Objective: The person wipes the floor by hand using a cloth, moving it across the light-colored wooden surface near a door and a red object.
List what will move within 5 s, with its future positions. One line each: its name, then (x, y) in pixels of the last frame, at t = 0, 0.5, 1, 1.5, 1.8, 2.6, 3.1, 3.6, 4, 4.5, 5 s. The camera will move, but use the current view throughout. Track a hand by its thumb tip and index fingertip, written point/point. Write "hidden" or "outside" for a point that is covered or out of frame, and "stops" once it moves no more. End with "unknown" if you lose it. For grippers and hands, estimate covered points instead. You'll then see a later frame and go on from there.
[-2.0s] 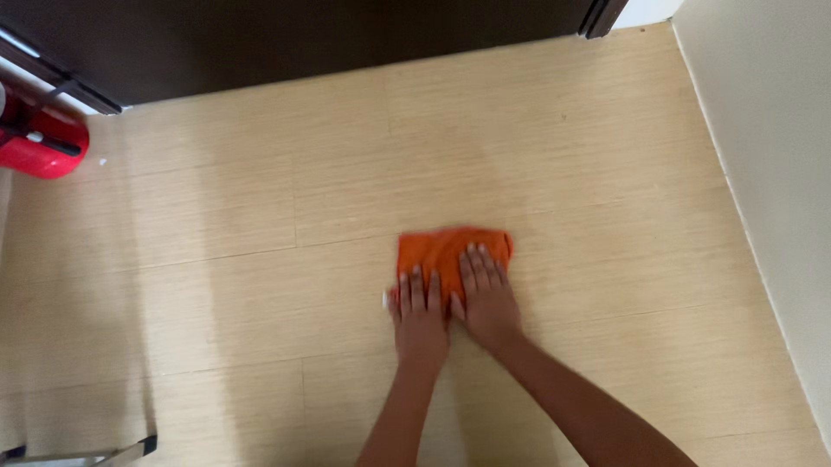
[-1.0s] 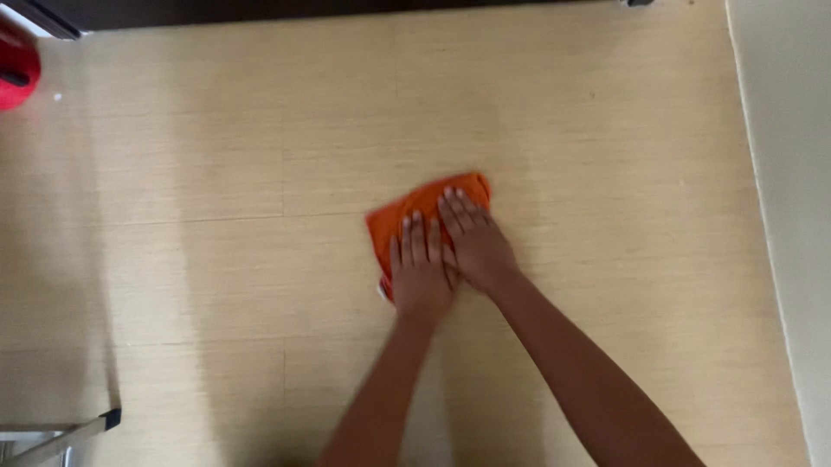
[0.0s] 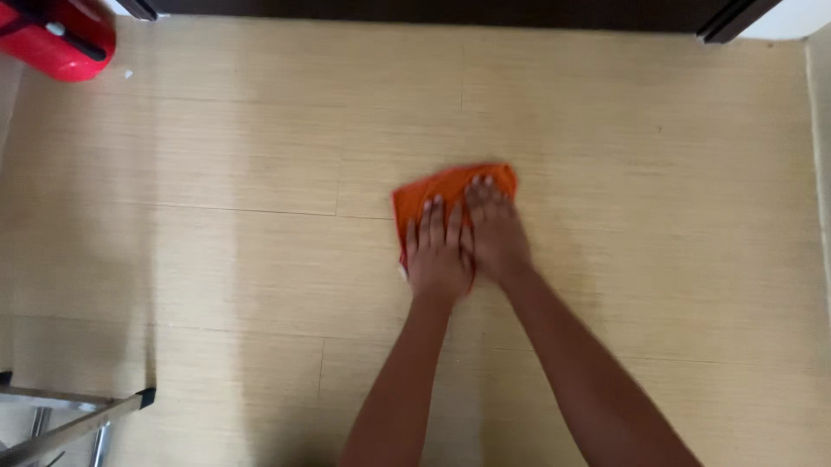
orange cloth: (452, 219) (406, 262) (382, 212) (391, 286) (370, 232) (369, 264) (380, 260) (411, 231) (415, 207) (451, 285) (471, 203)
left hand: (463, 250)/(457, 203) (421, 285)/(415, 249) (395, 230)/(387, 197) (395, 296)/(375, 267) (374, 239)/(346, 214) (373, 274)/(345, 245) (388, 274)/(359, 248) (418, 236)/(393, 212) (423, 218)/(395, 194) (456, 296)/(434, 266) (478, 209)/(453, 184)
right hand: (464, 226)/(467, 188) (420, 270)/(418, 225) (394, 217)/(394, 178) (407, 285)/(408, 251) (383, 227)/(382, 194) (380, 266)/(380, 228) (393, 264)/(398, 229) (426, 228)/(426, 197) (427, 212)/(432, 181) (465, 293)/(477, 258) (486, 206)/(496, 174)

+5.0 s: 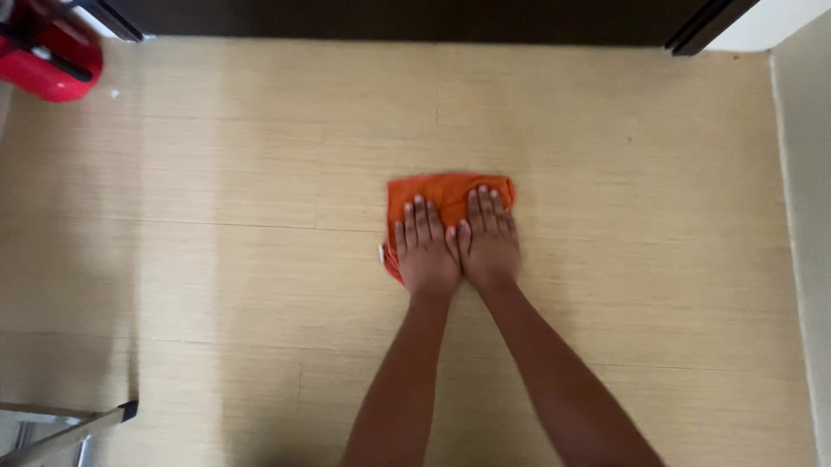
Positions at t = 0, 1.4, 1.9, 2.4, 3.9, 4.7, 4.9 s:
orange cloth: (447, 222) (518, 318) (523, 247) (528, 280) (593, 300) (619, 269) (590, 308)
left hand: (453, 228)/(429, 204) (525, 336)/(505, 298) (533, 258)/(511, 223) (534, 295)/(512, 259) (603, 316)/(580, 277) (626, 287)/(606, 247) (599, 332)/(578, 290)
right hand: (462, 224)/(471, 193) (534, 334)/(552, 299) (542, 255)/(555, 220) (549, 293)/(564, 259) (612, 311)/(626, 279) (634, 287)/(652, 261) (605, 327)/(623, 297)

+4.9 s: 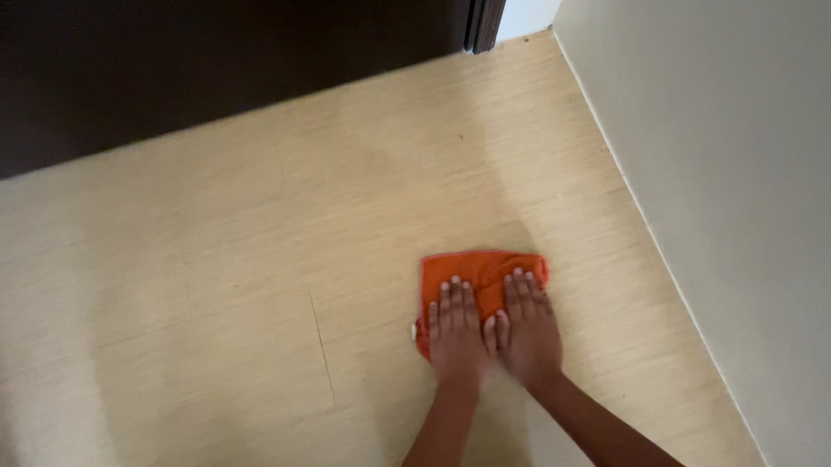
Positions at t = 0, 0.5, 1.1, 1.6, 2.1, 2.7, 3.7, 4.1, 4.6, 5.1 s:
orange cloth: (480, 298) (449, 238) (352, 350) (449, 299) (428, 304) (382, 330) (328, 393) (407, 325) (409, 370) (380, 291)
left hand: (494, 319)/(465, 285) (457, 248)/(434, 218) (368, 359)/(331, 357) (467, 299)/(439, 292) (438, 320)/(412, 288) (400, 337)/(366, 326) (351, 405)/(316, 395) (422, 347)/(398, 318) (424, 382)/(396, 356) (383, 301)/(366, 279)
right hand: (499, 312)/(507, 277) (465, 245)/(472, 212) (367, 357)/(353, 314) (471, 301)/(475, 271) (443, 310)/(452, 275) (405, 326)/(407, 291) (350, 388)/(338, 348) (431, 335)/(439, 297) (429, 381)/(433, 341) (391, 299)/(399, 265)

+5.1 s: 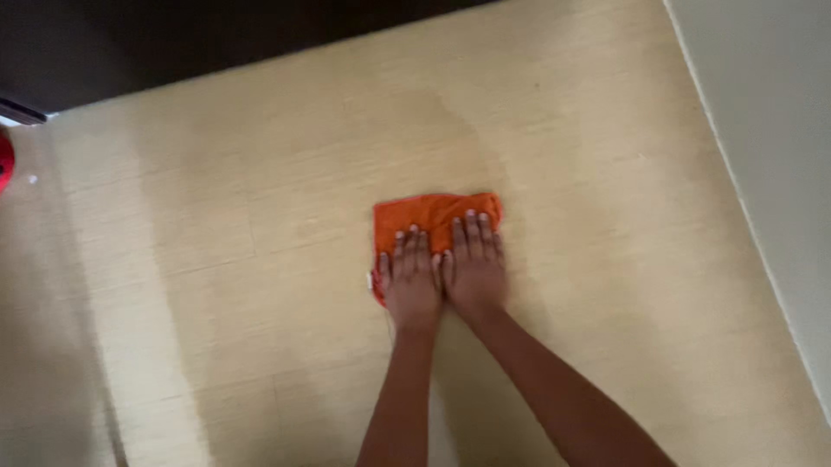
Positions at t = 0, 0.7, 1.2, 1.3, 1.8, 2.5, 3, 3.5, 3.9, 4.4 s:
orange cloth: (435, 245) (334, 311) (533, 252) (502, 259) (484, 264) (485, 273) (375, 327) (353, 290) (317, 371) (320, 306)
left hand: (437, 255)/(421, 232) (355, 326)/(324, 315) (539, 282)/(517, 247) (505, 292)/(482, 258) (501, 288)/(473, 261) (501, 297)/(482, 268) (381, 353)/(364, 318) (360, 312)/(346, 279) (324, 395)/(309, 362) (326, 323)/(309, 295)
right hand: (446, 254)/(457, 220) (359, 325)/(350, 286) (543, 280)/(558, 239) (505, 293)/(508, 254) (503, 280)/(496, 264) (505, 296)/(487, 262) (381, 358)/(380, 323) (362, 315)/(360, 279) (330, 395)/(319, 361) (329, 326)/(325, 293)

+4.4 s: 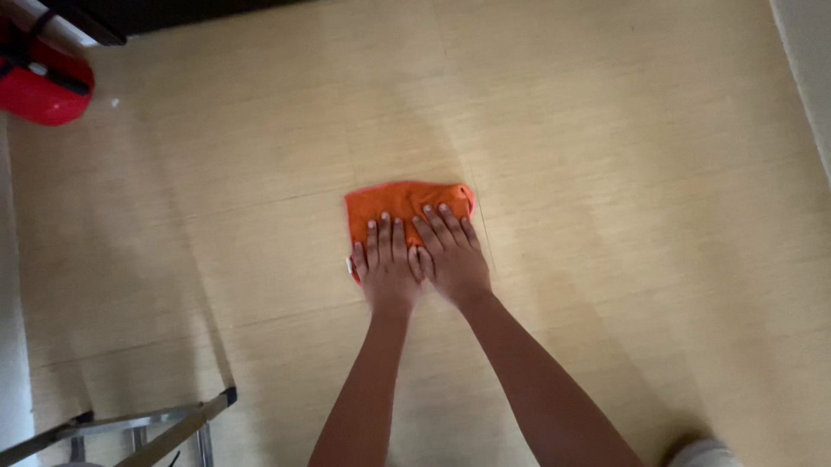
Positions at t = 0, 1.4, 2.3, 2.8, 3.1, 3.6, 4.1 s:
orange cloth: (409, 231) (441, 213) (502, 277) (508, 291) (509, 302) (515, 317) (525, 280)
left hand: (415, 247)/(398, 220) (451, 232)/(430, 203) (511, 295)/(495, 263) (517, 309)/(499, 278) (523, 325)/(505, 291) (530, 339)/(509, 308) (538, 299)/(519, 268)
right hand: (419, 250)/(414, 218) (456, 231)/(445, 202) (524, 310)/(510, 264) (528, 328)/(519, 280) (530, 340)/(516, 286) (541, 352)/(528, 308) (543, 312)/(539, 271)

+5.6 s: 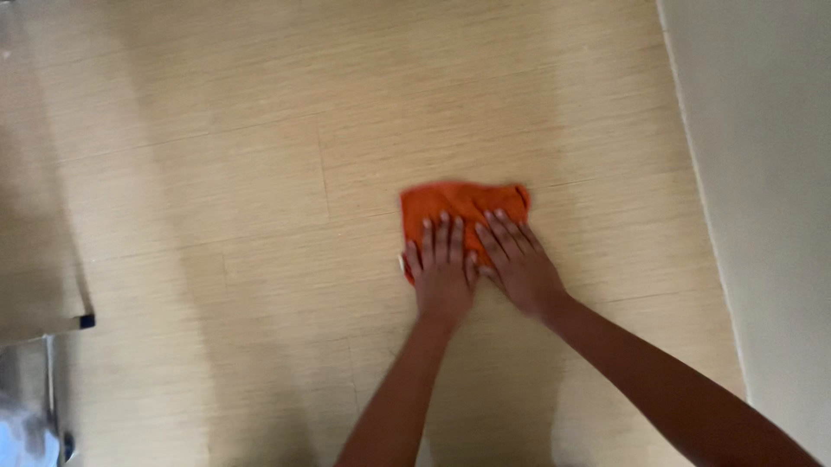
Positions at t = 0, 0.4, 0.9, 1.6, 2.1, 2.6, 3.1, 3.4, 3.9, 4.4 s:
orange cloth: (462, 230) (484, 217) (479, 262) (481, 228) (496, 261) (537, 205) (584, 205) (594, 226) (629, 178) (603, 196)
left hand: (473, 254)/(459, 219) (500, 247)/(487, 202) (483, 307)/(481, 257) (476, 263)/(487, 221) (488, 311)/(497, 261) (533, 248)/(542, 203) (588, 256)/(597, 211) (584, 276)/(605, 237) (614, 229)/(644, 178) (590, 242)/(616, 198)
right hand: (479, 268)/(476, 226) (506, 242)/(502, 201) (502, 290)/(495, 253) (500, 259)/(498, 218) (511, 300)/(512, 259) (557, 237)/(561, 196) (604, 246)/(610, 201) (608, 273)/(618, 225) (647, 217)/(663, 172) (616, 233)/(631, 187)

